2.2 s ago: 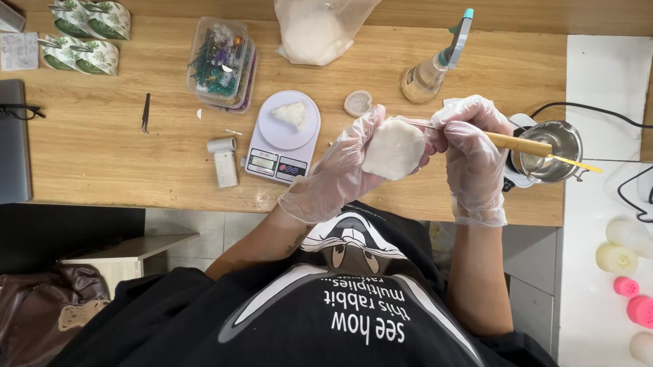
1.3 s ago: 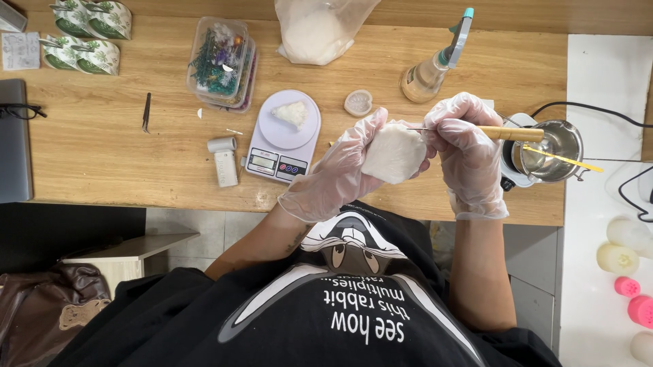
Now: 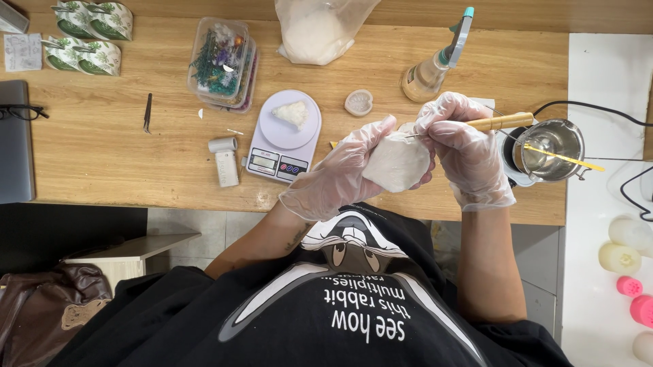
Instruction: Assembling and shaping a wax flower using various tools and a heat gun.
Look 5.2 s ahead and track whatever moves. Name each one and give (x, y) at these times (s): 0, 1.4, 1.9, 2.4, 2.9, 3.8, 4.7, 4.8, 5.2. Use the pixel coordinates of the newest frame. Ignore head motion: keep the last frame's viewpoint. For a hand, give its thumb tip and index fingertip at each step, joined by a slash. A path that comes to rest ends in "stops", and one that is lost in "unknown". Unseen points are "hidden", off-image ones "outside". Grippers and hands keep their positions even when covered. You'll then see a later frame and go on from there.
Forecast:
wooden-handled needle tool: (480, 124) (485, 112) (494, 110) (510, 111) (564, 122) (548, 143) (522, 139) stops
white silicone petal mold: (396, 163) (397, 166) (398, 163) (398, 157) (394, 144) (397, 139) (399, 137) (400, 139) (405, 140)
thin white wax petal: (397, 161) (398, 164) (399, 162) (399, 156) (395, 143) (398, 138) (400, 136) (402, 137) (406, 138)
left hand: (389, 116)/(426, 138) (390, 116)/(429, 141) (388, 118)/(425, 141) (388, 117)/(425, 137) (371, 100)/(426, 114) (358, 87)/(430, 92) (359, 89)/(429, 87) (361, 89)/(429, 90) (368, 89)/(436, 95)
right hand: (437, 127)/(437, 126) (449, 120)/(448, 125) (450, 123)/(451, 118) (459, 121)/(466, 119) (522, 100)/(515, 110) (522, 127)/(504, 135) (489, 124)/(481, 121) stops

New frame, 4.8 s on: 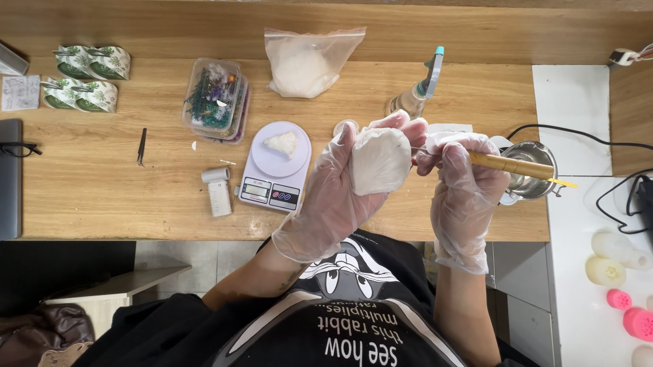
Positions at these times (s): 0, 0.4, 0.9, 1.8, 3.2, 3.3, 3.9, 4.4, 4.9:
wooden-handled needle tool: (485, 160) (486, 160) (487, 163) (485, 156) (472, 166) (472, 165) (457, 176) (443, 184) (431, 193)
white silicone petal mold: (381, 162) (385, 164) (385, 166) (384, 167) (376, 160) (376, 159) (369, 155) (367, 155) (363, 151)
thin white wax petal: (382, 160) (386, 161) (386, 164) (385, 166) (377, 159) (377, 157) (370, 153) (368, 153) (364, 149)
left hand: (342, 118)/(403, 118) (349, 118)/(410, 122) (350, 123)/(411, 124) (352, 122)/(411, 126) (337, 123)/(391, 115) (338, 122)/(391, 113) (327, 121)/(379, 109) (321, 125)/(373, 109) (318, 119)/(367, 108)
right hand: (454, 147)/(447, 143) (456, 149)/(449, 144) (460, 150)/(447, 153) (452, 148)/(444, 157) (448, 156)/(441, 157) (451, 155)/(444, 158) (436, 165)/(429, 173) (420, 173)/(412, 179) (408, 183)/(403, 182)

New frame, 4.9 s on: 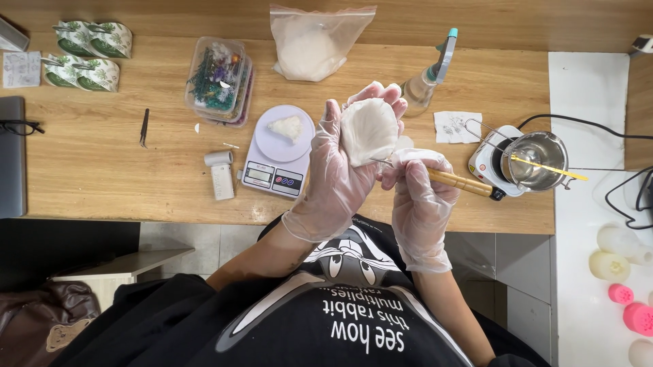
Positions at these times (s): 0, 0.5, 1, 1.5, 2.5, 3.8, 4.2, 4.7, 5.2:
wooden-handled needle tool: (438, 176) (430, 182) (419, 199) (407, 205) (407, 202) (422, 220) (428, 212) (421, 211) (412, 211)
left hand: (324, 98)/(374, 88) (327, 100)/(377, 91) (330, 103)/(378, 94) (329, 104)/(378, 93) (327, 100)/(377, 92) (324, 105)/(371, 98) (325, 108)/(368, 100) (330, 106)/(378, 97) (338, 108)/(384, 102)
right hand: (415, 166)/(409, 165) (404, 171)/(398, 167) (386, 180)/(392, 176) (368, 177)/(372, 173) (369, 178)/(373, 175) (399, 181)/(391, 184) (408, 171)/(397, 181) (399, 175)/(390, 182) (388, 178)/(383, 179)

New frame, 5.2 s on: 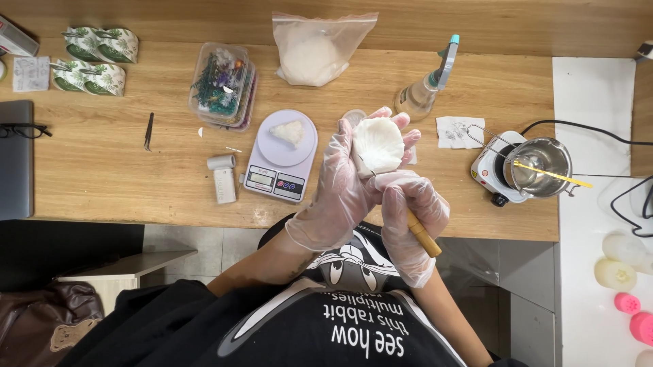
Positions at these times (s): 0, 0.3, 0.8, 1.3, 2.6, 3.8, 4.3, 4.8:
wooden-handled needle tool: (413, 221) (409, 225) (404, 226) (425, 207) (408, 173) (463, 141) (516, 166) (394, 147)
white silicone petal mold: (377, 146) (376, 145) (374, 146) (364, 143) (365, 178) (360, 160) (375, 150) (337, 115)
thin white wax petal: (379, 144) (377, 143) (375, 144) (365, 140) (364, 173) (361, 158) (377, 148) (341, 115)
left hand: (341, 117)/(387, 110) (334, 118)/(383, 111) (334, 124)/(375, 112) (328, 122)/(369, 108) (342, 141)/(394, 147) (335, 127)/(380, 124) (329, 116)/(396, 122) (287, 112)/(332, 80)
right hand: (390, 188)/(385, 188) (386, 187)/(386, 194) (386, 184)/(381, 193) (403, 177)/(408, 173) (375, 182)/(374, 162) (501, 141)/(452, 111) (570, 185)/(498, 169) (378, 132)/(362, 124)

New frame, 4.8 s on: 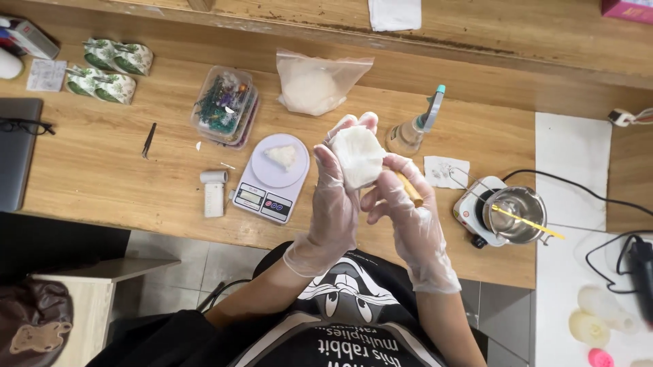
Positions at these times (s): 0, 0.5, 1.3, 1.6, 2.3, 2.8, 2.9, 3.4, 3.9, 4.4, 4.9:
wooden-handled needle tool: (407, 187) (421, 168) (424, 184) (432, 198) (419, 202) (441, 202) (450, 202) (384, 233) (373, 187) (382, 195) (406, 208)
white silicone petal mold: (357, 156) (386, 151) (398, 162) (404, 174) (392, 179) (402, 182) (406, 183) (367, 223) (358, 221) stops
thin white wax petal: (359, 154) (383, 147) (391, 158) (396, 167) (377, 168) (370, 162) (365, 161) (339, 167) (346, 189) (350, 201) (373, 212)
white wax flower: (282, 156) (282, 156) (282, 156) (282, 156) (282, 156) (282, 156) (282, 156) (282, 156) (282, 156) (282, 156) (300, 158)
left hand: (311, 151)/(352, 120) (391, 196)/(381, 135) (389, 181)/(385, 170) (390, 185)/(386, 180) (376, 182)/(373, 176) (374, 174)/(371, 177) (366, 170)/(365, 171) (322, 172)/(326, 164) (339, 191)/(347, 188) (310, 188)/(314, 184) (297, 174)/(298, 149)
right hand: (393, 172)/(377, 162) (392, 163)/(397, 144) (398, 175)/(413, 156) (402, 185)/(425, 166) (388, 187)/(420, 170) (414, 193)/(435, 173) (422, 192)/(440, 172) (376, 225)/(381, 218) (393, 181)/(362, 172) (361, 206)/(363, 182) (382, 214)/(387, 192)

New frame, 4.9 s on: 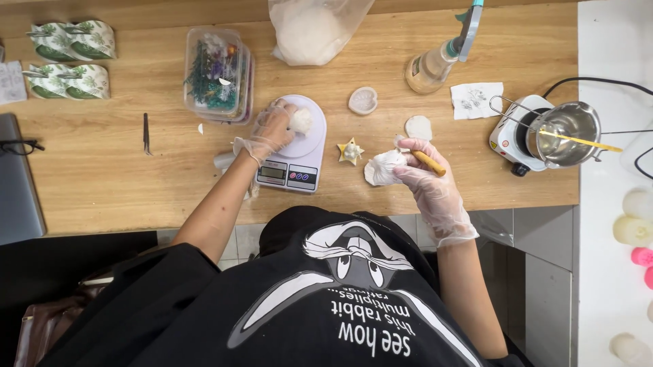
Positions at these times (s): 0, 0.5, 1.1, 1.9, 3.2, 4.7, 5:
wooden-handled needle tool: (423, 158) (440, 79) (443, 66) (385, 65) (404, 133) (421, 159) (414, 159)
thin white wax petal: (388, 167) (392, 101) (388, 102) (373, 94) hidden hidden hidden
white wax flower: (300, 120) (354, 107) (353, 103) (340, 112) (359, 86) (371, 133) (369, 131)
left hand: (300, 136)/(297, 109) (364, 134)/(364, 94) (349, 116)/(367, 80) (335, 88)/(378, 91) (350, 117)/(361, 77) (378, 150)/(375, 106) (375, 163)/(373, 102)
right hand: (398, 169)/(400, 143) (396, 98)/(399, 65) (399, 94)/(397, 52) (385, 79)/(351, 46) (374, 129)/(385, 98) (390, 153)/(395, 126) (380, 162)/(388, 126)

